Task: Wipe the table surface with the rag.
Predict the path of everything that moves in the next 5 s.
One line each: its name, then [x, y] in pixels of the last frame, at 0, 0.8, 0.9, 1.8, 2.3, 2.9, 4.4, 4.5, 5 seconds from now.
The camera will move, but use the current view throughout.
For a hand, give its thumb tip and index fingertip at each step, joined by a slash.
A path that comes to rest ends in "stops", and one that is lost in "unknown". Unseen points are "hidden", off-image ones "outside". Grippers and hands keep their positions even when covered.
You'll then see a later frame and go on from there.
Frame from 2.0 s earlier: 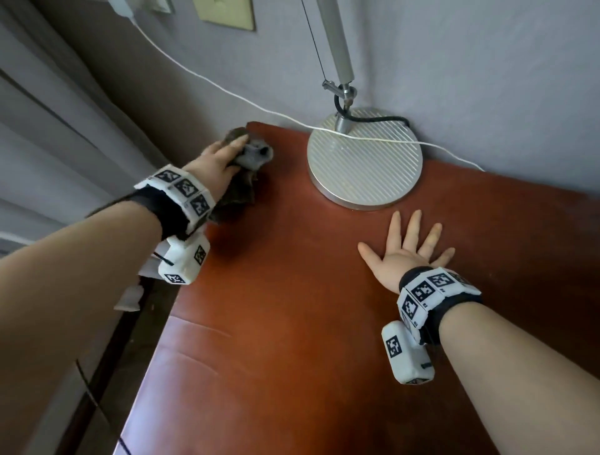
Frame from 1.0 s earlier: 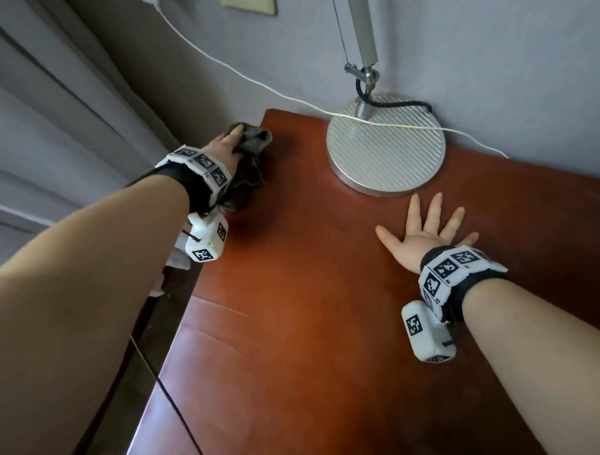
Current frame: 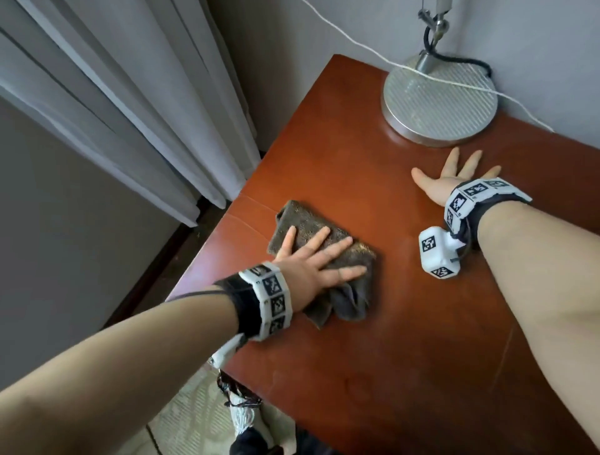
dark gray rag: [326, 263] [229, 270] [206, 274] [299, 362] [268, 372] [174, 357] [299, 340] [390, 330] [585, 203]
left hand: [318, 279]/[363, 259] [234, 305]/[266, 275] [193, 304]/[233, 269] [233, 353]/[237, 297] [223, 372]/[231, 314] [147, 377]/[137, 313] [245, 373]/[268, 316] [267, 356]/[282, 296] [356, 244]/[348, 197]
right hand: [409, 172]/[450, 157] [407, 319]/[436, 277] [403, 348]/[434, 306] [302, 361]/[316, 301] [277, 374]/[277, 343] [202, 373]/[175, 340] [327, 377]/[305, 353] [413, 372]/[394, 333] [549, 235]/[541, 207]

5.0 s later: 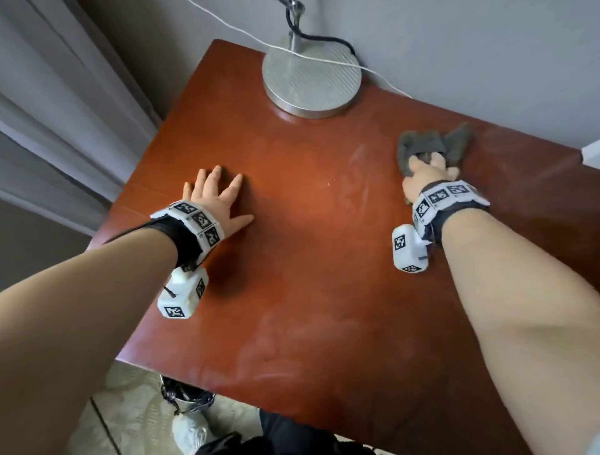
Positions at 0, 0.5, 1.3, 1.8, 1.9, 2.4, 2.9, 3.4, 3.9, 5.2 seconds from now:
dark gray rag: [430, 150] [395, 136] [340, 123] [288, 108] [267, 117] [256, 161] [254, 197] [219, 352] [242, 394] outside
left hand: [253, 214]/[240, 173] [254, 212]/[241, 175] [241, 218]/[232, 171] [207, 250]/[173, 193] [207, 250]/[173, 193] [204, 251]/[174, 194] [156, 327]/[108, 253] [159, 367]/[117, 278] [164, 364]/[124, 278] [223, 349]/[200, 268]
right hand: [410, 181]/[405, 160] [418, 148]/[407, 123] [350, 150]/[342, 129] [304, 131]/[291, 118] [291, 154]/[268, 147] [287, 178]/[262, 171] [273, 203]/[263, 184] [250, 325]/[214, 334] [284, 379]/[238, 379] [313, 446]/[263, 442]

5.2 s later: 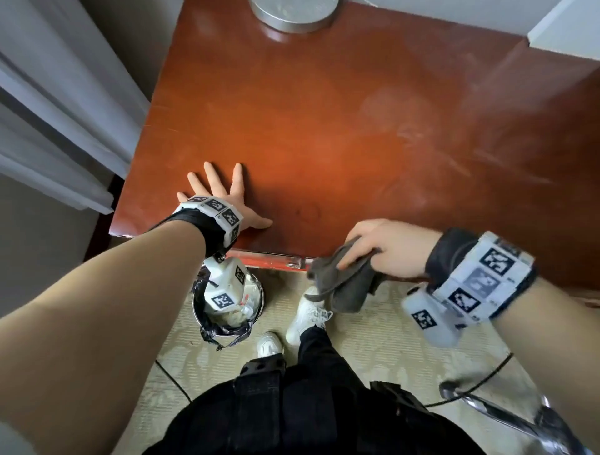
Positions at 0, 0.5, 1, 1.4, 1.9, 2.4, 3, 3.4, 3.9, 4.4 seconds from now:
dark gray rag: [345, 277] [345, 194] [442, 205] [529, 167] [484, 175] [427, 236] [585, 181] [432, 144] [424, 92] [503, 70]
left hand: [273, 223]/[238, 164] [273, 224]/[240, 165] [320, 207]/[292, 160] [356, 199]/[334, 161] [356, 200]/[335, 162] [359, 201]/[337, 164] [400, 175]/[370, 138] [360, 152]/[334, 131] [363, 145]/[336, 123] [371, 138]/[339, 107]
right hand: [368, 251]/[329, 263] [337, 218]/[336, 194] [446, 218]/[430, 203] [514, 184]/[513, 167] [483, 186]/[476, 169] [435, 250]/[418, 230] [568, 188]/[577, 170] [440, 159]/[422, 140] [423, 114]/[413, 93] [501, 85]/[503, 73]

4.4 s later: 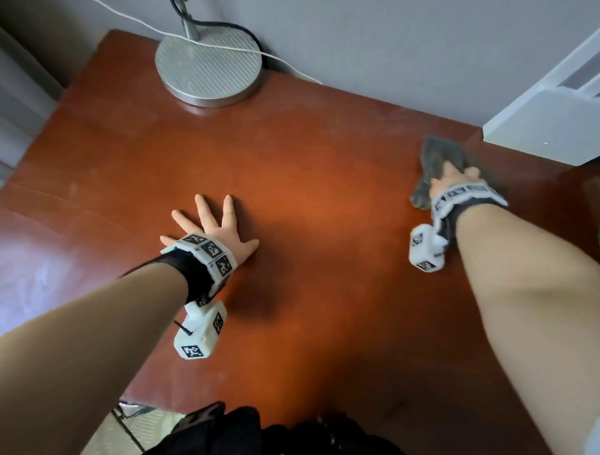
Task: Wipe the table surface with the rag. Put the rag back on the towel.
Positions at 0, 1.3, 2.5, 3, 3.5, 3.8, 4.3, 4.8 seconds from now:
dark gray rag: [441, 169] [535, 214] outside outside outside outside outside outside
left hand: [259, 240]/[230, 198] [355, 211]/[348, 170] outside outside outside outside outside outside
right hand: [436, 187]/[444, 170] [518, 226]/[531, 212] outside outside outside outside outside outside

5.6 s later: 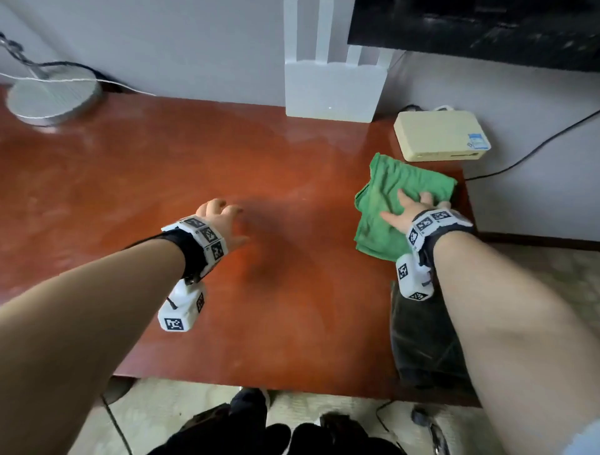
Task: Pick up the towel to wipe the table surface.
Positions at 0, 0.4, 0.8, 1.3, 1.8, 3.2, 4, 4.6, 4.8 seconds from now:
green towel: [398, 205] [287, 222] [310, 173] [298, 176] [292, 151] [249, 144] [198, 138] [192, 135] [212, 113]
left hand: [250, 235]/[240, 205] [250, 204]/[244, 171] [255, 203]/[250, 170] [248, 228]/[250, 170] [250, 225]/[251, 170] [207, 182]/[192, 139] [189, 178]/[169, 141] [186, 186]/[169, 142] [184, 187]/[168, 141]
right hand: [378, 212]/[399, 188] [284, 246]/[295, 219] [328, 186]/[329, 166] [320, 196]/[310, 176] [314, 165]/[308, 148] [261, 167]/[268, 147] [215, 158]/[209, 144] [213, 151]/[203, 140] [233, 128]/[233, 116]

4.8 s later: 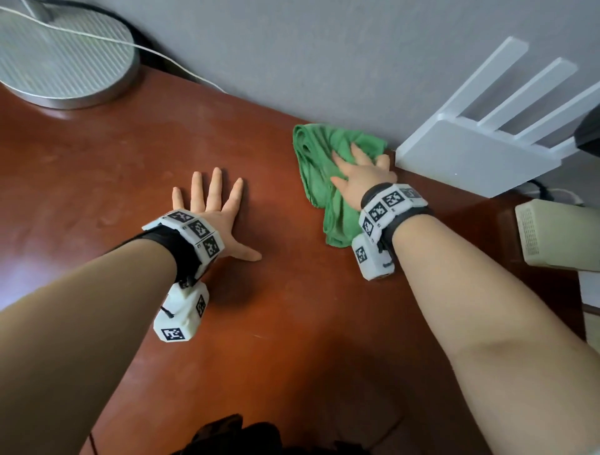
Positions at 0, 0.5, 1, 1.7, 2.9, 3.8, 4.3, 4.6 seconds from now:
green towel: [333, 178] [368, 228] [375, 284] [388, 361] outside [551, 369] [409, 422] [441, 319]
left hand: [262, 260]/[240, 179] [261, 259]/[241, 183] [280, 319]/[265, 259] [295, 326]/[268, 260] outside/[306, 406] [346, 447]/[326, 365] [349, 453]/[329, 365] [344, 449]/[325, 365]
right hand: [332, 178]/[329, 155] [375, 225]/[371, 207] [400, 268]/[389, 243] [407, 357]/[377, 320] outside [545, 382]/[568, 360] [433, 413]/[407, 367] [445, 339]/[442, 303]

